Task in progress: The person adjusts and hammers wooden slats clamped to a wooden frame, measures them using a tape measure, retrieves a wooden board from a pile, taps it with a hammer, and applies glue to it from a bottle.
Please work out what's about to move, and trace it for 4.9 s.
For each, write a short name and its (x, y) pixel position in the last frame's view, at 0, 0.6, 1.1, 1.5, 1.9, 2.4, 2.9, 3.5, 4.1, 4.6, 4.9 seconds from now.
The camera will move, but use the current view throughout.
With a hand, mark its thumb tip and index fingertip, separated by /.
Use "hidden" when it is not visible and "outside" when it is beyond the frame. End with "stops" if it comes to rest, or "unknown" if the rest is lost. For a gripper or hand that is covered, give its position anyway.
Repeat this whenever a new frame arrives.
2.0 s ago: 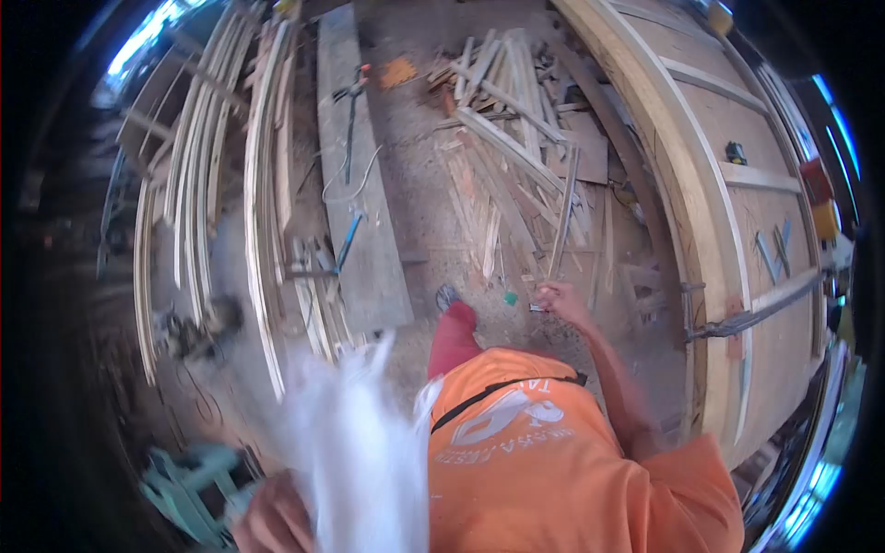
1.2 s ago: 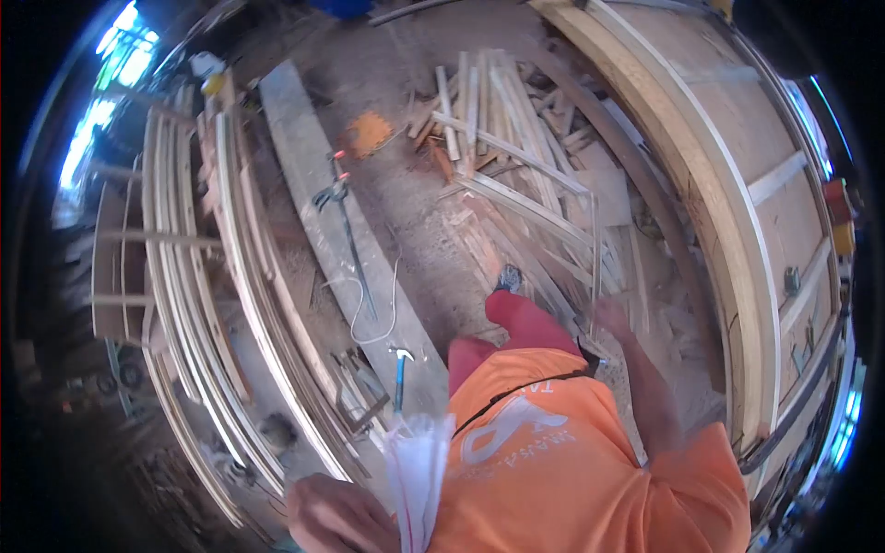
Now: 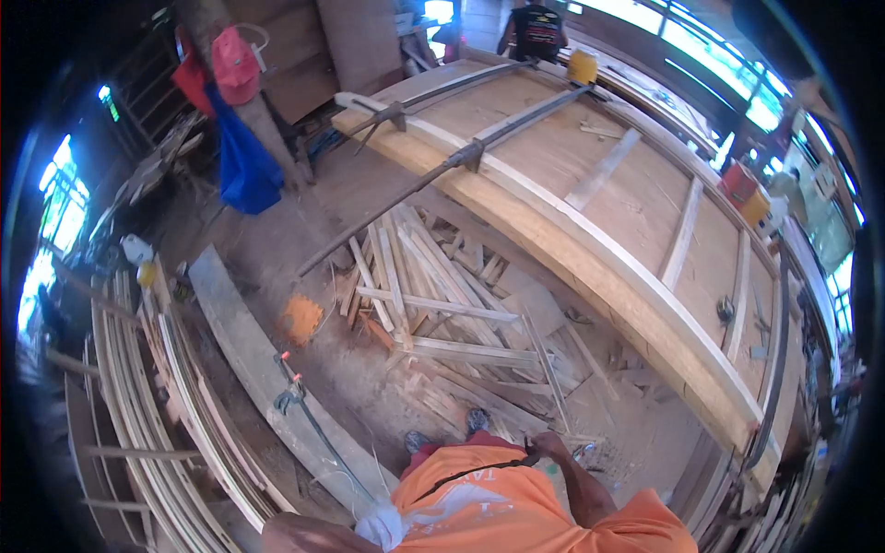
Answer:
wooden slat with dark brown end: (357, 297) (357, 297) (357, 297) (357, 297) (357, 297) (357, 297) (358, 280) (358, 286) (346, 305) (315, 318) (301, 323)
plain wooden slat: (350, 288) (350, 288) (350, 288) (350, 288) (350, 288) (350, 288) (355, 270) (353, 280) (341, 296) (308, 313) (291, 315)
left hand: outside (250, 532)/(260, 522) (227, 375)/(239, 370) (325, 372)/(321, 363) (343, 365)/(342, 359) (341, 311)/(339, 309) (358, 287)/(346, 276) (358, 294)/(347, 286) (345, 303)/(334, 296) (307, 298)/(313, 308) (293, 315)/(288, 322)
right hand: (529, 440)/(530, 441) (464, 370)/(472, 373) (363, 336)/(364, 334) (379, 337)/(383, 339) (369, 306)/(372, 306) (370, 303)/(378, 295) (341, 334)/(348, 336) (338, 329)/(345, 332) (335, 344)/(342, 347) (330, 348)/(328, 354) (341, 334)/(342, 340)

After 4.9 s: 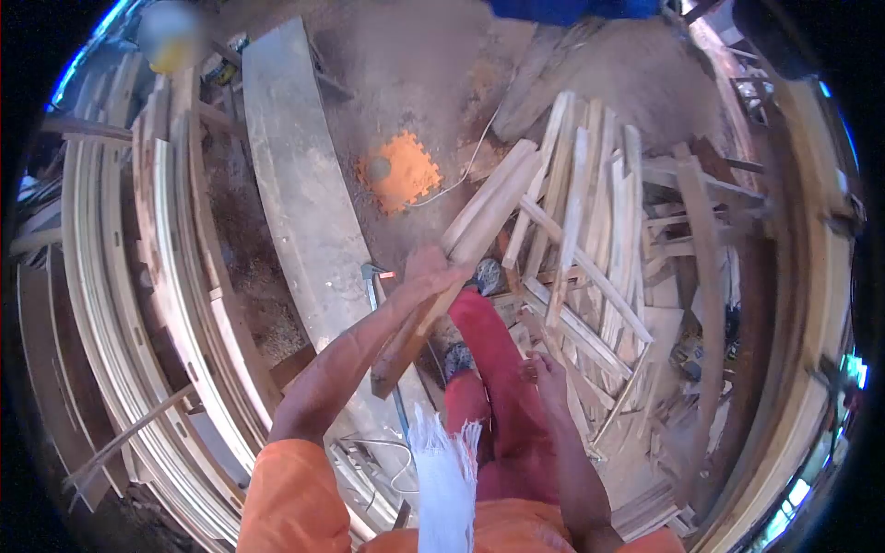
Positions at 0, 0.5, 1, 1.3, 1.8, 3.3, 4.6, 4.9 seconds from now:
wooden slat with dark brown end: (459, 265) (467, 387) (625, 521) outside outside outside outside outside
plain wooden slat: (448, 246) (465, 371) (636, 514) outside outside (795, 481) stops
black and yellow tape measure: hidden (752, 519) (752, 519) (752, 519) (752, 519) (752, 519) outside outside
left hand: (471, 273)/(439, 262) (485, 415)/(464, 392) outside/(615, 541) outside outside (786, 517)/(800, 505) unknown
right hand: (539, 351)/(530, 350) (578, 522)/(570, 525) outside outside outside outside outside outside

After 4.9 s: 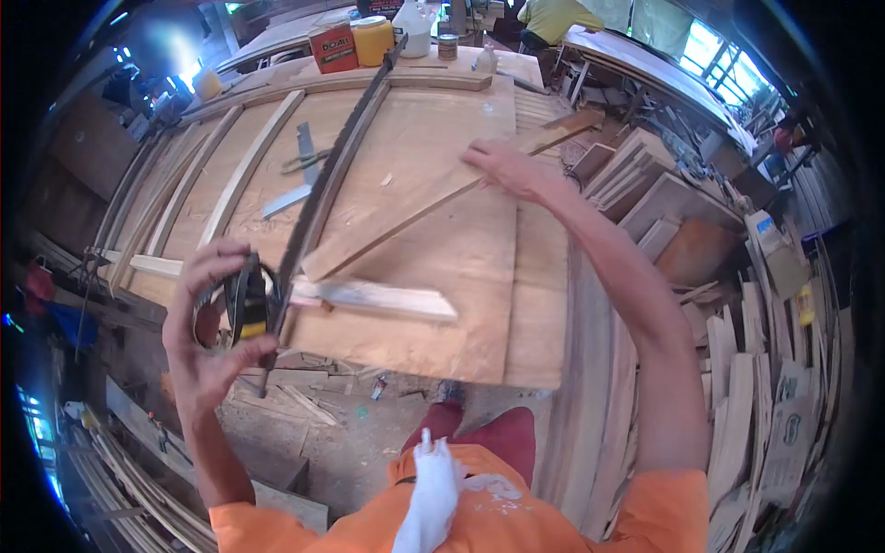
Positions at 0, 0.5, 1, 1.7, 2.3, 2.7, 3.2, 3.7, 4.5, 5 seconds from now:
wooden slat with dark brown end: (449, 185) (431, 182) stops
black and yellow tape measure: (249, 304) (509, 253) (573, 177) (547, 148) (585, 142) (577, 132) (538, 99) (480, 113) (554, 77) (558, 86)
left hand: (282, 344)/(238, 255) (557, 268)/(518, 210) (603, 193)/(570, 146) (546, 140)/(537, 140) (596, 119)/(592, 125) (590, 108)/(587, 124) (374, 190)/(374, 202) (308, 255)/(302, 257) (315, 265)/(305, 269) (315, 264)/(311, 272)
right hand: (480, 182)/(465, 156) (468, 160)/(455, 121) (608, 163)/(565, 146) (574, 132)/(536, 131) (582, 115)/(564, 126) (595, 124)/(571, 119) (533, 100)/(533, 104) (473, 114)/(482, 117) (553, 80)/(552, 82) (554, 84)/(553, 86)

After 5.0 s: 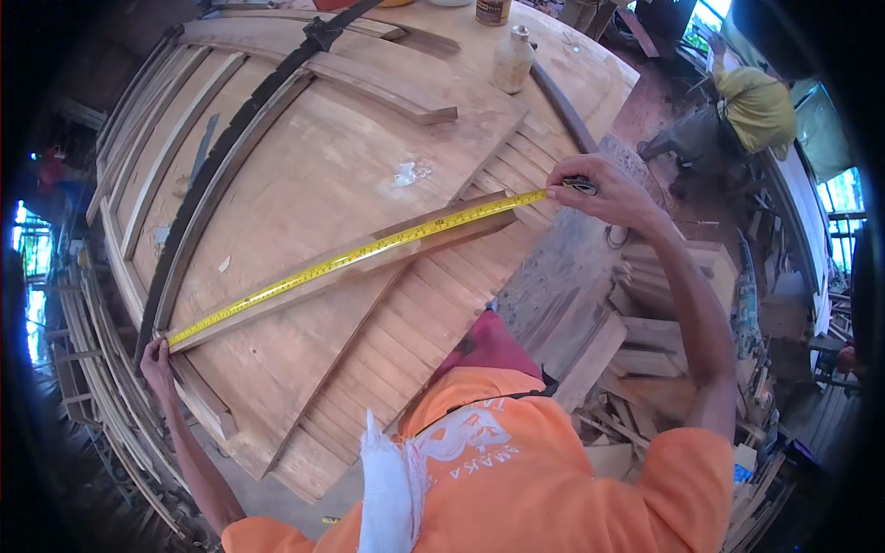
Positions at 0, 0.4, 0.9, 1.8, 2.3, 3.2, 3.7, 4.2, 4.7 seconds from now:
black and yellow tape measure: (578, 187) (571, 182) (185, 233) (312, 261) (594, 256) (539, 152) stops
left hand: (162, 336)/(163, 335) (162, 338)/(162, 335) (114, 378)/(111, 366) (101, 425)/(102, 395) (183, 510)/(176, 502) (203, 474)/(193, 470) (195, 396)/(194, 397) (244, 532)/(229, 534) (212, 359)/(177, 319)
right hand: (552, 189)/(558, 186) (544, 180)/(550, 177) (137, 249)/(161, 215) (243, 285)/(263, 237) (573, 239)/(555, 236) (514, 124)/(528, 96) (478, 178)/(471, 167) (473, 138)/(463, 135) (493, 227)/(480, 219)

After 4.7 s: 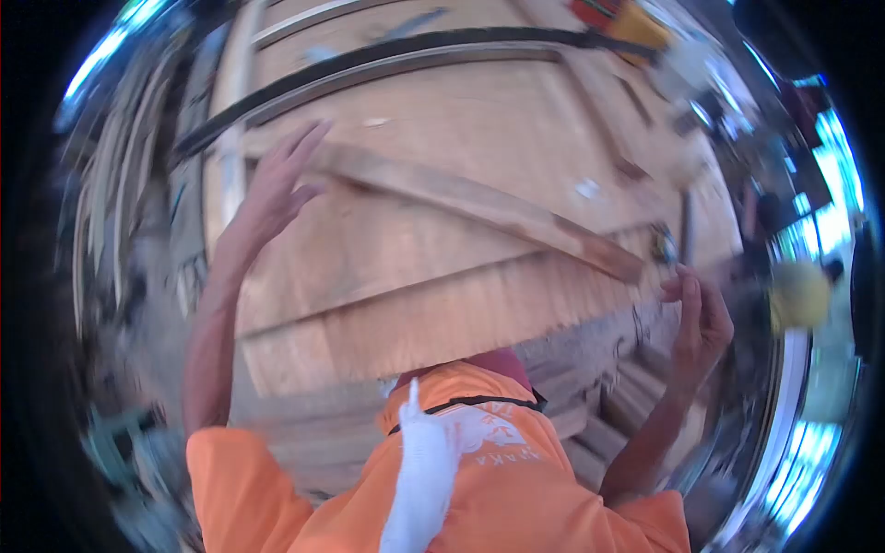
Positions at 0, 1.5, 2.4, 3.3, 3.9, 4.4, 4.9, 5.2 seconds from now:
wooden slat with dark brown end: (454, 195) (454, 195) (454, 195) (490, 209) (527, 235) (487, 312) (522, 339) (522, 339)
claw hammer with dark wooden handle: (687, 228) (687, 228) hidden (701, 332) (722, 363) (705, 362) (701, 385) (680, 390)
left hand: (316, 185)/(329, 118) (217, 412)/(200, 404) (302, 57)/(297, 52) (452, 156)/(451, 151) (530, 199)/(521, 186) (446, 312)/(441, 304) (637, 297)/(636, 290) (643, 284)/(641, 280)
right hand: (691, 280)/(681, 269) (766, 172)/(768, 162) (675, 292)/(687, 295) (684, 343)/(683, 344) (706, 381)/(703, 378) (690, 383)/(688, 380) (693, 400)/(688, 387) (670, 407)/(673, 387)

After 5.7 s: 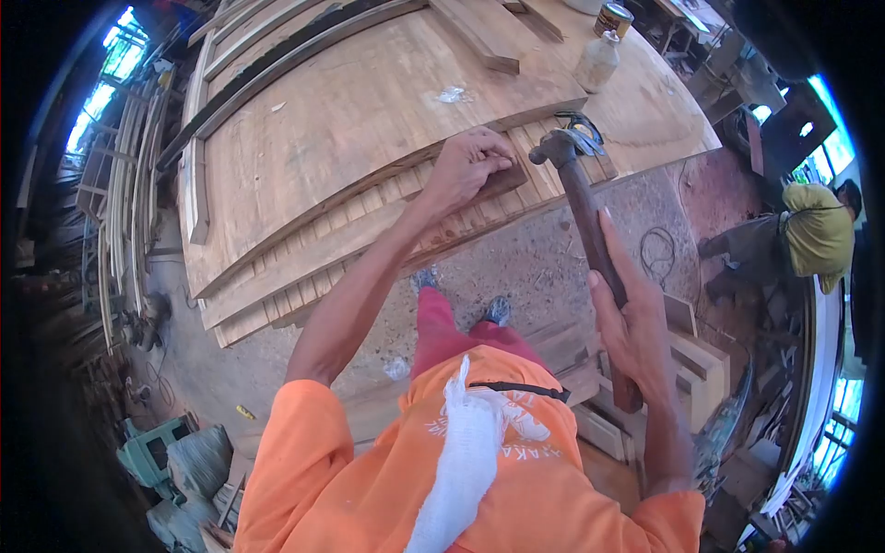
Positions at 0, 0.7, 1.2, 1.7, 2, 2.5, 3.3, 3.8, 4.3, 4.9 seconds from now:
wooden slat with dark brown end: (362, 239) (362, 239) (362, 239) (368, 229) (356, 236) (360, 233) (330, 242) (322, 243) stops
claw hammer with dark wooden handle: (592, 249) (574, 239) (579, 226) (582, 211) (575, 204) (579, 208) (596, 219) (598, 208) (588, 184) (501, 143)
left hand: (508, 162)/(510, 156) (507, 165)/(509, 154) (506, 165)/(508, 157) (391, 222)/(381, 191) (389, 225)/(375, 197) (390, 224)/(377, 196) (384, 224)/(371, 200) (261, 156)/(256, 143) (201, 76)/(203, 73) (232, 83)/(228, 86)
right hand: (598, 280)/(608, 216) (576, 260)/(580, 197) (579, 269)/(587, 201) (602, 260)/(605, 195) (593, 251)/(598, 192) (586, 256)/(587, 204) (589, 280)/(601, 235) (586, 254)/(613, 210) (522, 230)/(577, 208) (438, 201)/(512, 177)

